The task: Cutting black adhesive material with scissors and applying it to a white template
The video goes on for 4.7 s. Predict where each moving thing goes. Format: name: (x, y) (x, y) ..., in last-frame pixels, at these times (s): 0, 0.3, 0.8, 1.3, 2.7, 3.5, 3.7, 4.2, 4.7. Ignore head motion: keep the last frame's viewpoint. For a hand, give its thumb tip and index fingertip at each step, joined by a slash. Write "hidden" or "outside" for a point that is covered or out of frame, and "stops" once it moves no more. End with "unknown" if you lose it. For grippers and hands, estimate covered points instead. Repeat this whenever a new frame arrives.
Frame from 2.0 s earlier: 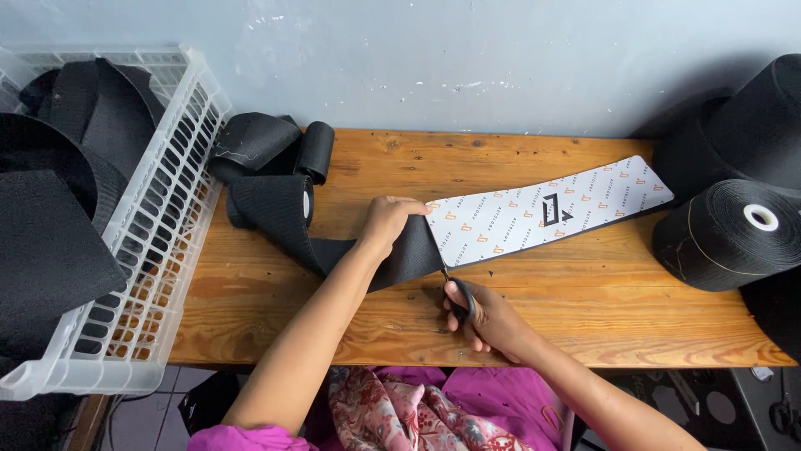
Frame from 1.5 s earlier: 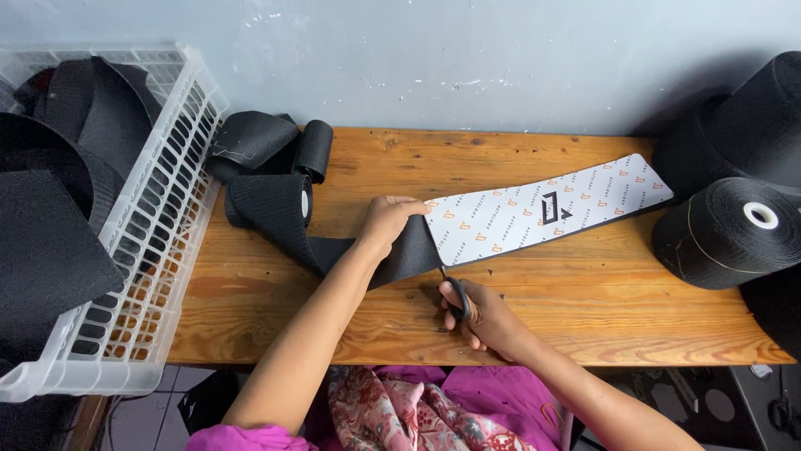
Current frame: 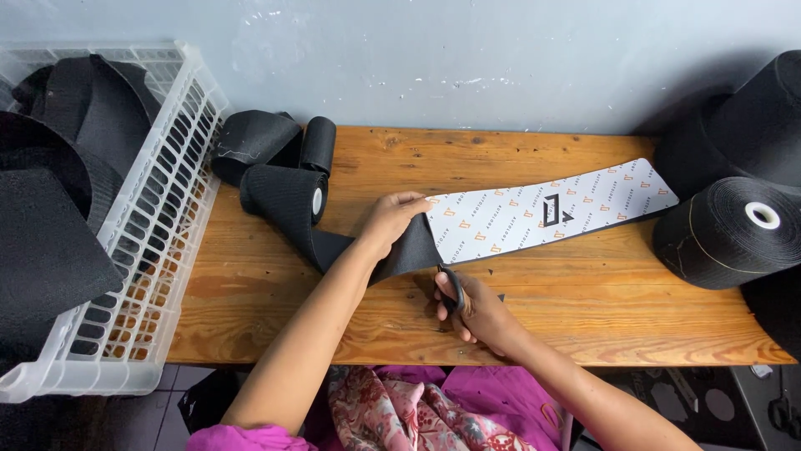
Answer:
black-handled scissors: (447, 277) (446, 276) (445, 271) (445, 269) (443, 266) (443, 263) (442, 262) (434, 284) (456, 305)
partly unrolled black tape roll: (284, 203) (285, 202) (282, 204) (281, 205) (282, 206) (281, 207) (281, 207) (280, 205) (266, 202)
left hand: (435, 206)/(434, 204) (434, 207)/(432, 207) (417, 206)/(415, 210) (420, 212)/(417, 210) (420, 214)/(416, 209) (417, 224)/(415, 219) (418, 226)/(417, 221) (402, 209)/(400, 206) (390, 189)/(397, 192)
right hand: (437, 272)/(437, 297) (438, 273)/(440, 299) (438, 273)/(440, 297) (440, 272)/(440, 297) (437, 267)/(438, 294) (440, 265)/(439, 293) (437, 263)/(436, 294) (428, 304)/(438, 320) (480, 322)/(480, 293)

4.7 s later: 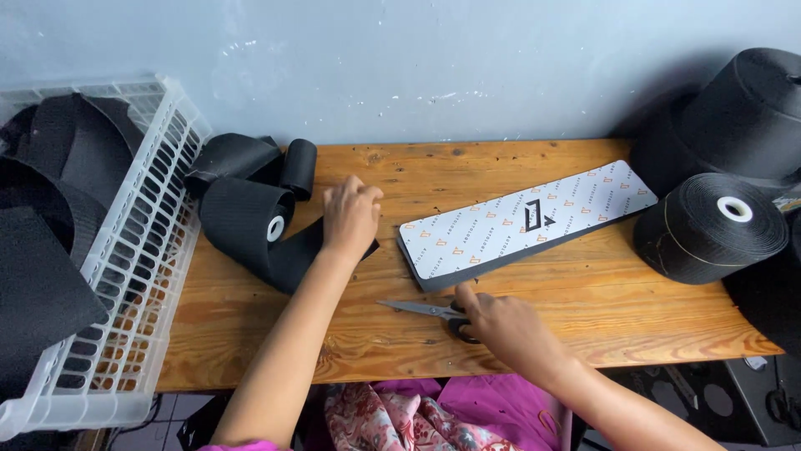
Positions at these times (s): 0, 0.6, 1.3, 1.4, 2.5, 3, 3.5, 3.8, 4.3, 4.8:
black-handled scissors: (443, 313) (411, 314) stops
white printed template with black backing: (533, 217) (529, 217) (524, 196) (525, 190) (513, 194) (510, 177) (418, 191) (370, 165) (402, 161) (407, 163)
left hand: (372, 203)/(379, 205) (415, 254)/(399, 227) (399, 206)/(385, 169) (395, 201)/(380, 164) (386, 202)/(378, 176) (376, 178)/(366, 141) (303, 163)/(312, 144) (248, 152)/(256, 141) (273, 149)/(272, 138) (271, 152)/(258, 132)
right hand: (468, 329)/(465, 300) (457, 254)/(449, 233) (456, 202)/(460, 176) (451, 193)/(455, 171) (447, 190)/(451, 180) (442, 155)/(446, 138) (427, 181)/(430, 149) (496, 198)/(493, 179) (535, 173)/(534, 171) (537, 173)/(538, 162)

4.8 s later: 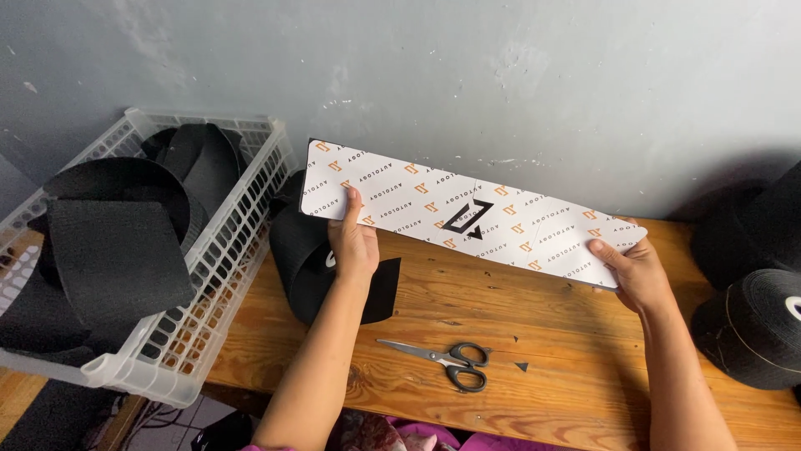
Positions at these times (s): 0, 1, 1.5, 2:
white printed template with black backing: (467, 215) (463, 214) (434, 203) (426, 203)
left hand: (354, 190)/(344, 172) (350, 190)/(344, 172) (391, 191)/(376, 174) (385, 194)/(366, 173)
right hand: (591, 243)/(593, 234) (583, 242)/(579, 229) (557, 242)/(563, 236) (546, 263)/(540, 255)

